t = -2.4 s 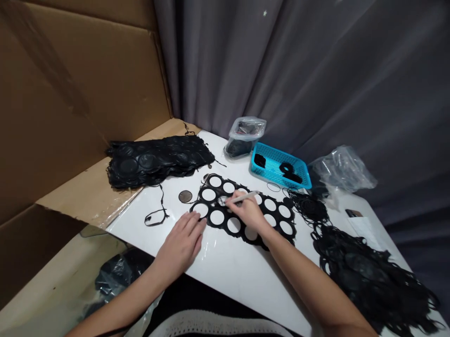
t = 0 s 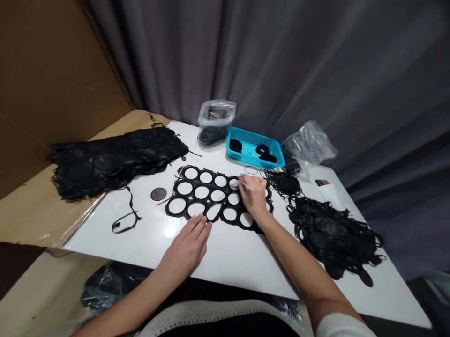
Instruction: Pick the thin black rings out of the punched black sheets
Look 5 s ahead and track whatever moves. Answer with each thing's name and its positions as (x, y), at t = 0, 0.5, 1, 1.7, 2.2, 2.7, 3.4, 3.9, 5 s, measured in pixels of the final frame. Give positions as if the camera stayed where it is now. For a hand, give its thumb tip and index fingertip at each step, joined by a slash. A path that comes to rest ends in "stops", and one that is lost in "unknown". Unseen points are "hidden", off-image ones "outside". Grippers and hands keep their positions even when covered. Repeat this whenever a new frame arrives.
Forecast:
white tweezers: (245, 183) (253, 219) (241, 238) (303, 195) (269, 221) (267, 230) (307, 209) (287, 229) (322, 164)
left hand: (204, 238)/(212, 226) (225, 241)/(230, 225) (223, 240)/(229, 226) (232, 230)/(230, 234) (241, 240)/(249, 228) (240, 239)/(247, 228) (249, 233)/(255, 228) (255, 239)/(264, 230) (293, 183)/(289, 156)
right hand: (240, 185)/(238, 188) (235, 222)/(240, 227) (233, 228)/(231, 233) (284, 191)/(289, 198) (251, 222)/(256, 227) (250, 225)/(254, 232) (287, 206)/(291, 213) (268, 227)/(274, 233) (297, 174)/(303, 176)

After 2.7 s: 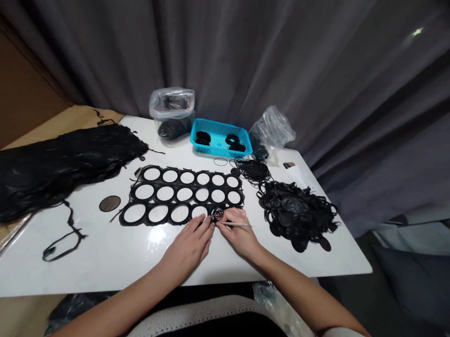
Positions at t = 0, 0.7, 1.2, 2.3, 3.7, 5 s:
white tweezers: (235, 225) (270, 196) (254, 219) (268, 153) (254, 147) (203, 122)
bunch of black rubber rings: hidden hidden hidden (231, 168) (226, 154) (198, 141)
left hand: (209, 239)/(217, 226) (216, 232)/(224, 224) (225, 236)/(233, 224) (242, 176)/(242, 147) (220, 139)/(218, 128) unknown
right hand: (218, 223)/(222, 229) (253, 197)/(257, 203) (238, 220)/(243, 225) (243, 166)/(255, 166) (242, 151)/(247, 155) (196, 131)/(197, 131)

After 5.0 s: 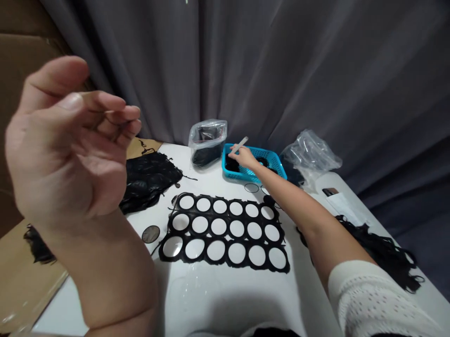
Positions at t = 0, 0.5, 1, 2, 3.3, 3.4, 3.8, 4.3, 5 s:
white tweezers: (238, 146) (321, 241) (312, 263) (318, 227) (286, 255) (296, 234) (301, 204) (300, 206) (289, 210)
right hand: (230, 155)/(232, 155) (293, 233)/(295, 238) (289, 261)/(296, 269) (300, 226)/(297, 229) (279, 238)/(274, 238) (289, 226)/(284, 225) (287, 205)/(286, 209) (286, 204)/(283, 207) (274, 212)/(274, 215)

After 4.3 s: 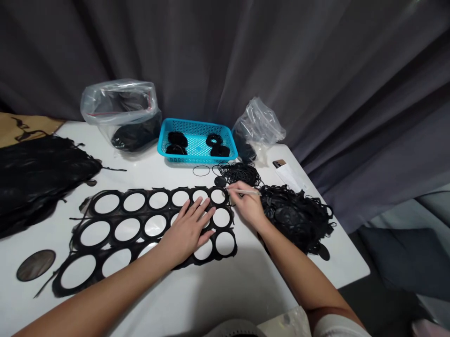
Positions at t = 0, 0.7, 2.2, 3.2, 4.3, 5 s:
white tweezers: (243, 191) (234, 196) (227, 219) (215, 194) (243, 164) (223, 217)
small cluster of thin black rings: hidden (219, 197) (202, 246) (201, 201) (229, 169) hidden
left hand: (212, 230)/(215, 210) (212, 230)/(216, 210) (194, 221)/(199, 203) (192, 232)/(198, 213) (191, 231)/(196, 214) (192, 260)/(200, 235)
right hand: (230, 191)/(228, 194) (219, 201)/(220, 204) (213, 234)/(222, 230) (199, 202)/(201, 203) (236, 165)/(237, 170) (203, 228)/(206, 230)

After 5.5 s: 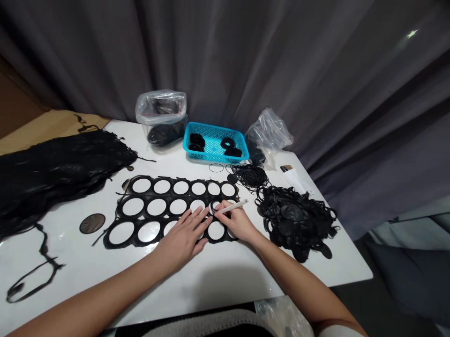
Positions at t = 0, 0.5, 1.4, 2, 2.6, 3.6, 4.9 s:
white tweezers: (231, 208) (224, 227) (235, 229) (228, 253) (229, 209) (225, 208) (205, 227)
left hand: (206, 237)/(214, 219) (205, 238)/(215, 220) (207, 263)/(215, 243) (206, 263)/(214, 244) (191, 270)/(193, 248) (188, 270)/(193, 251) (191, 241)/(197, 222)
right hand: (216, 213)/(218, 217) (217, 216)/(215, 221) (218, 237)/(221, 241) (226, 237)/(222, 239) (208, 219)/(217, 218) (219, 209)/(219, 216) (198, 218)/(198, 224)

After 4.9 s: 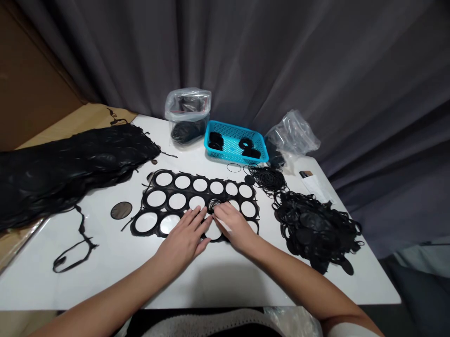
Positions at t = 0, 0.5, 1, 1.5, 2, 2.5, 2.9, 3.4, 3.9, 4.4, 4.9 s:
white tweezers: (223, 223) (237, 195) (233, 203) (225, 227) (265, 173) (249, 194) (253, 195) (257, 205) (245, 190) (241, 175) (230, 187)
small tangle of thin black rings: (214, 204) (220, 200) (215, 202) (215, 204) (244, 175) (224, 203) (224, 204) (235, 205) (233, 190) (222, 183) (214, 202)
left hand: (208, 235)/(215, 217) (209, 235)/(214, 217) (210, 235)/(216, 217) (208, 234)/(214, 217) (207, 233)/(213, 216) (223, 204)/(223, 197) (210, 200)/(213, 200) (220, 198)/(219, 203) (217, 206)/(219, 205) (208, 211)/(214, 197) (209, 200)/(216, 191)
right hand: (217, 213)/(216, 219) (224, 200)/(229, 203) (216, 210)/(220, 214) (216, 217)/(214, 220) (246, 174)/(248, 180) (232, 203)/(235, 204) (239, 197)/(240, 200) (242, 201)/(246, 202) (238, 185)/(239, 187) (222, 177)/(228, 180) (218, 196)/(221, 197)

